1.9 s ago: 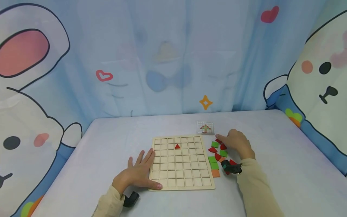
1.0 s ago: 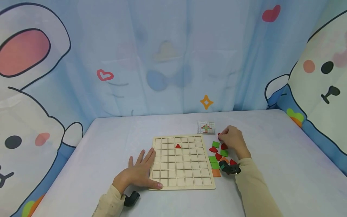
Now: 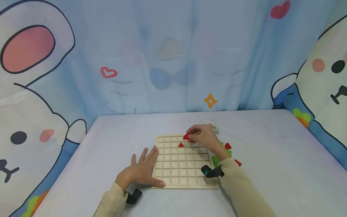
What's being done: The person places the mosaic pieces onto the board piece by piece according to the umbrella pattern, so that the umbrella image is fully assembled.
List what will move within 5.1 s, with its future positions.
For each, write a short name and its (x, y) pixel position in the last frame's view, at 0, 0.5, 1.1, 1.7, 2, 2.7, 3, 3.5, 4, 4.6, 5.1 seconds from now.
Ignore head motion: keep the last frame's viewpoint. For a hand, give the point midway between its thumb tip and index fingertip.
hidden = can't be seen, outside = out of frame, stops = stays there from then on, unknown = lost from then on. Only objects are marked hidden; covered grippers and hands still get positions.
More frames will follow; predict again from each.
red quarter-circle tile: (187, 137) (176, 147) (174, 150) stops
right hand: (197, 134) (187, 143) (185, 147) (184, 148) (184, 149) (188, 145) (203, 134) (227, 132) (229, 142) (229, 145) (228, 145)

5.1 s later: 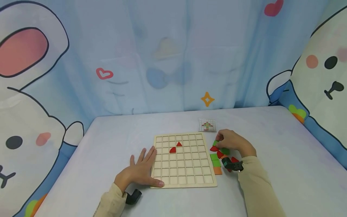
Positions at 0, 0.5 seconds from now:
right hand: (225, 143) (221, 136)

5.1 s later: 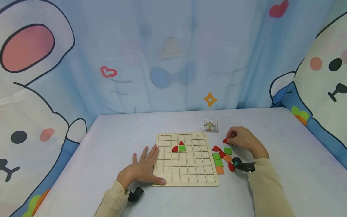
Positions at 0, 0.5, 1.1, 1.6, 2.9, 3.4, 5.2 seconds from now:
red quarter-circle tile: (226, 141) (219, 130) (205, 128) (196, 136) (188, 148) stops
right hand: (235, 139) (227, 128) (214, 127) (206, 135) (199, 145) (199, 146) (223, 147)

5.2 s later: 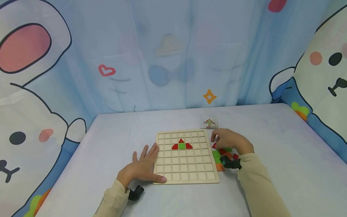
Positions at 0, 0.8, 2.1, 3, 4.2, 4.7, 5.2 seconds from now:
red quarter-circle tile: (215, 146) (212, 141) (184, 135) (167, 150) (167, 155) stops
right hand: (223, 144) (220, 142) (194, 133) (177, 147) (176, 152) (177, 152) (184, 143)

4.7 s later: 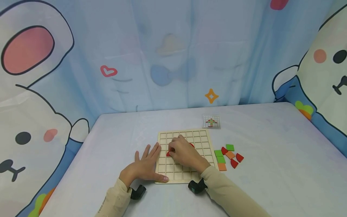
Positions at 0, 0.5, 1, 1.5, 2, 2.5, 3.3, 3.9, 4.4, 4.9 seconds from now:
green square tile: (230, 148) (230, 148) (230, 148) (230, 148) (230, 148) (229, 147) (210, 139) (189, 142) (179, 148) (177, 151)
right hand: (179, 152) (186, 143) (207, 130) (217, 129) (230, 140) (236, 147) (216, 137) (197, 140) (189, 146) (188, 148)

